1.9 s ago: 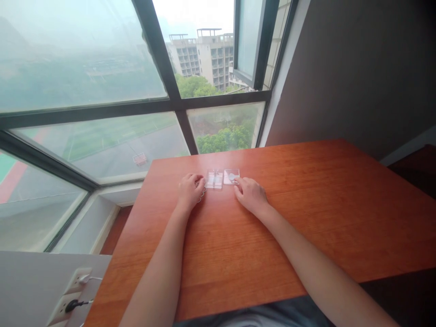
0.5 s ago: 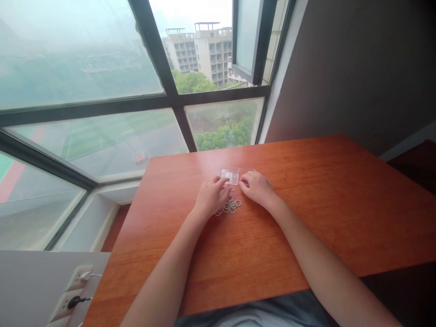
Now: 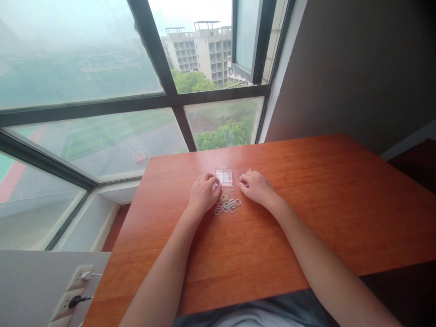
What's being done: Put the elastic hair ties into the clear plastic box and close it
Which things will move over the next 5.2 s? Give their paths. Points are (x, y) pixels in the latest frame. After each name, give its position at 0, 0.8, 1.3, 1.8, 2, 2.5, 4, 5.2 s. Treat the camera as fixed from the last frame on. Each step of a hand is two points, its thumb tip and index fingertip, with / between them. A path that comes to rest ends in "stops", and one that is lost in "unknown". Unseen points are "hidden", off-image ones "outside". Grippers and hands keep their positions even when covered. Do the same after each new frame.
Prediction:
left hand: (220, 186)/(220, 185) (219, 195)/(218, 200) (219, 194)/(220, 198) (218, 194)/(219, 198) (219, 194)/(219, 200) (218, 193)/(221, 193) (220, 202)/(220, 205) (215, 198)/(217, 202)
right hand: (241, 182)/(242, 187) (242, 187)/(237, 191) (244, 192)/(241, 194) (241, 188)/(237, 191) (250, 180)/(247, 177) (253, 180)/(252, 180) (246, 195)/(244, 198) (243, 194)/(243, 196)

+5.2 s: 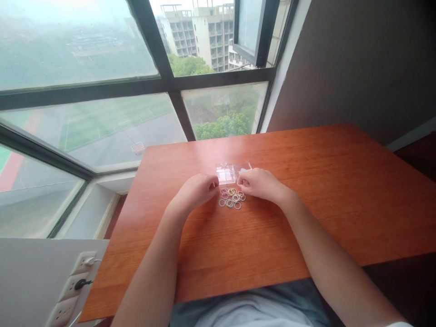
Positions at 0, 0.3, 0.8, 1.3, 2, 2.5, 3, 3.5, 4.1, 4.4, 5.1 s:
left hand: (214, 188)/(215, 192) (217, 183)/(219, 183) (219, 187)/(221, 191) (218, 188)/(219, 193) (240, 197)/(237, 199) (239, 196)/(238, 200) (239, 198)/(237, 201) (231, 188)/(231, 192) (237, 193)/(234, 197) (236, 196)/(235, 198) (221, 175)/(221, 175)
right hand: (243, 185)/(242, 187) (243, 178)/(243, 180) (235, 175)/(234, 174) (230, 171)/(228, 171) (239, 171)/(236, 171) stops

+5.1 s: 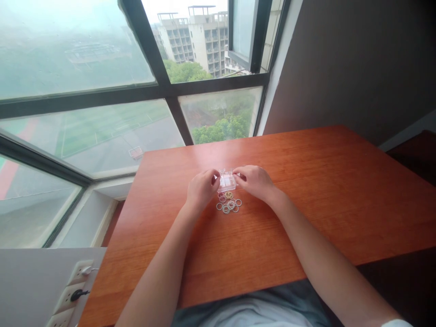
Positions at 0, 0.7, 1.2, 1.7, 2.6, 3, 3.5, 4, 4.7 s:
left hand: (218, 179)/(219, 179) (212, 176)/(214, 175) (213, 177)/(215, 176) (217, 180)/(220, 178) (219, 191)/(221, 194) (228, 203)/(229, 210) (226, 194)/(228, 196) (215, 173)/(216, 173) (214, 176)/(215, 177)
right hand: (237, 176)/(234, 176) (242, 199)/(238, 203) (237, 202)/(237, 205) (234, 194)/(234, 197) (232, 173)/(230, 173) (235, 174)/(233, 173) (235, 174)/(232, 174) (233, 182)/(230, 183) (237, 202)/(235, 206)

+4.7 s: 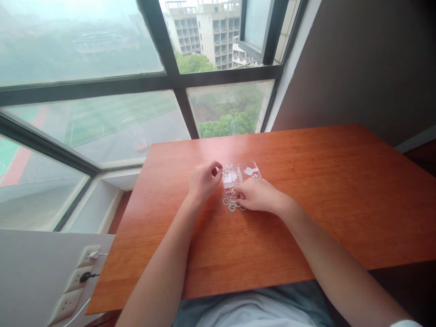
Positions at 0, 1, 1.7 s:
left hand: (221, 171)/(222, 171) (227, 177)/(229, 179) (226, 199)/(229, 205)
right hand: (243, 198)/(241, 201) (242, 175)/(241, 174) (236, 168)/(234, 168)

